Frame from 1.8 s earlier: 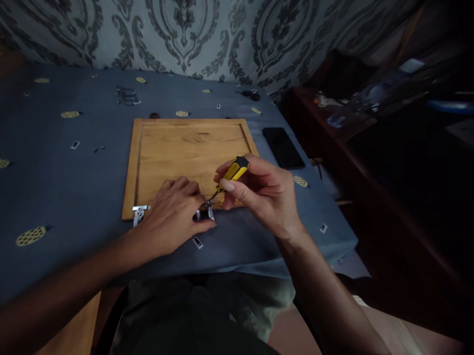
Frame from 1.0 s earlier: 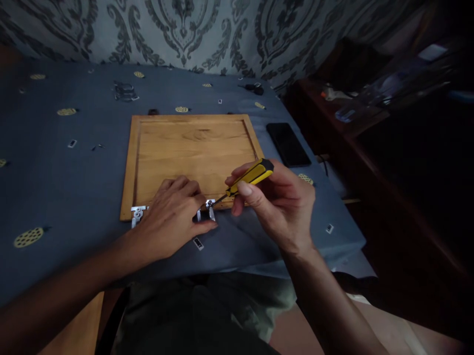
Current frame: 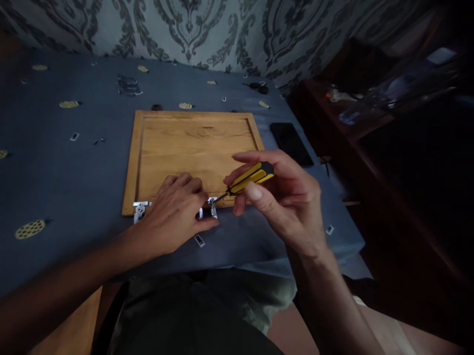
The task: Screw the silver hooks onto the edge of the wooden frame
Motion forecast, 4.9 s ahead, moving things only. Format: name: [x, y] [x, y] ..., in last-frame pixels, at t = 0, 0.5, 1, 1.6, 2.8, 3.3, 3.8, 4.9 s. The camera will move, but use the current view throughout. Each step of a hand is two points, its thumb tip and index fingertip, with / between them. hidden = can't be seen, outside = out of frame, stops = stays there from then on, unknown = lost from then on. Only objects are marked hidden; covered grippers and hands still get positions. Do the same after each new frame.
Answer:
yellow and black screwdriver: [247, 179] [245, 178] [246, 178] [257, 172] [242, 181] [243, 180] stops
right hand: [236, 188]/[234, 169] [235, 189]/[231, 177] [234, 184]/[235, 179] [248, 174]/[248, 169] [217, 191]/[239, 186] [227, 185]/[245, 180] [227, 185]/[245, 175] [224, 183]/[248, 179]

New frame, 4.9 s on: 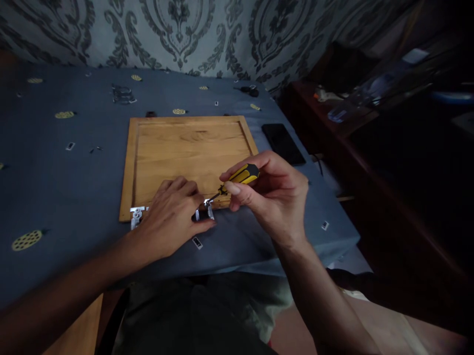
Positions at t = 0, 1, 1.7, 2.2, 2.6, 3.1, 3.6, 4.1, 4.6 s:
right hand: [215, 184]/[238, 179] [214, 189]/[223, 179] [214, 188]/[217, 171] [227, 173]/[229, 172] [227, 178]/[230, 176] [212, 192]/[239, 186] [214, 199]/[229, 185] [218, 196]/[229, 183] [212, 195]/[233, 182]

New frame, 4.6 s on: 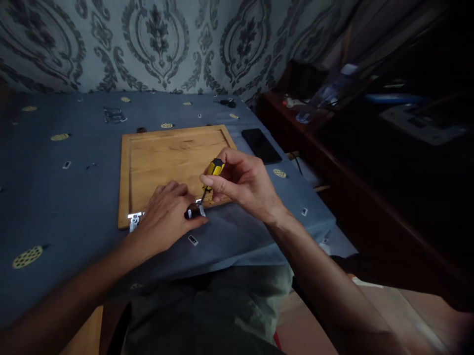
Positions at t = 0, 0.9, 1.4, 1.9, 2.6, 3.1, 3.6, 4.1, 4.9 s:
yellow and black screwdriver: [212, 175] [220, 180] [220, 177] [214, 174] [221, 174] [215, 176] [208, 175] [208, 172] [205, 175]
right hand: [196, 187]/[214, 178] [206, 192]/[219, 184] [209, 187]/[219, 179] [217, 178]/[211, 165] [222, 173]/[219, 165] [211, 181]/[210, 170] [205, 178]/[202, 166] [207, 176]/[202, 161] [198, 180]/[204, 169]

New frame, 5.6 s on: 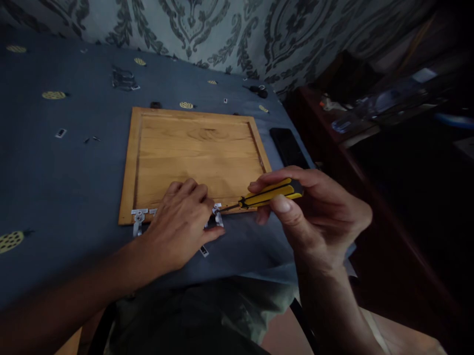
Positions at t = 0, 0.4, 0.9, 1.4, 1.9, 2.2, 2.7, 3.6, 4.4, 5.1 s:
yellow and black screwdriver: [265, 196] [264, 194] [263, 201] [270, 199] [267, 199] [265, 200] [262, 196] [245, 203] [256, 203] [257, 206]
right hand: [262, 195]/[263, 178] [260, 195]/[262, 176] [258, 205]/[257, 184] [271, 202]/[274, 180] [266, 203]/[265, 182] [262, 205]/[260, 185] [263, 210]/[263, 173] [228, 217]/[227, 187] [255, 208]/[257, 185] [257, 214]/[262, 188]

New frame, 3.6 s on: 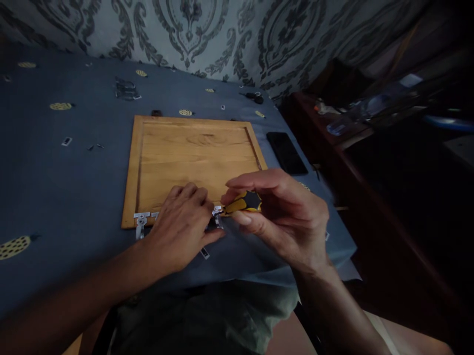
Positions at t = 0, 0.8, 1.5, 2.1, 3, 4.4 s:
yellow and black screwdriver: [241, 204] [251, 204] [253, 206] [260, 203] [259, 196] [253, 203]
right hand: [226, 217]/[225, 189] [251, 209]/[252, 187] [253, 214]/[257, 189] [259, 205]/[264, 188] [253, 196]/[259, 184] [238, 213]/[236, 197]

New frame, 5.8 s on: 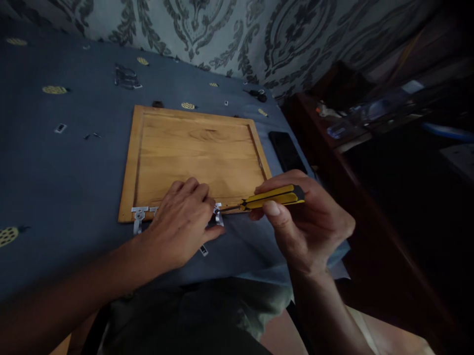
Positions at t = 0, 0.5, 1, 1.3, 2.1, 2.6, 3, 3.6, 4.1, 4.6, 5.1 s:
yellow and black screwdriver: [267, 198] [266, 202] [266, 200] [262, 203] [264, 201] [266, 201] [261, 207] [262, 207] [258, 205] [257, 203] [254, 202]
left hand: [218, 227]/[209, 213] [219, 227]/[209, 215] [220, 227]/[209, 215] [219, 227]/[209, 214] [219, 227]/[209, 214] [219, 226]/[209, 213] [218, 223]/[210, 211] [218, 224]/[209, 211] [211, 230]/[205, 208] [207, 231]/[208, 210] [203, 229]/[206, 210]
right hand: [255, 201]/[256, 194] [263, 209]/[255, 188] [256, 205]/[258, 196] [252, 208]/[252, 197] [251, 208]/[248, 187] [241, 202]/[243, 201] [224, 208]/[218, 208] [224, 207]/[221, 224] [224, 206]/[232, 233] [224, 205]/[235, 234] [223, 204]/[237, 237]

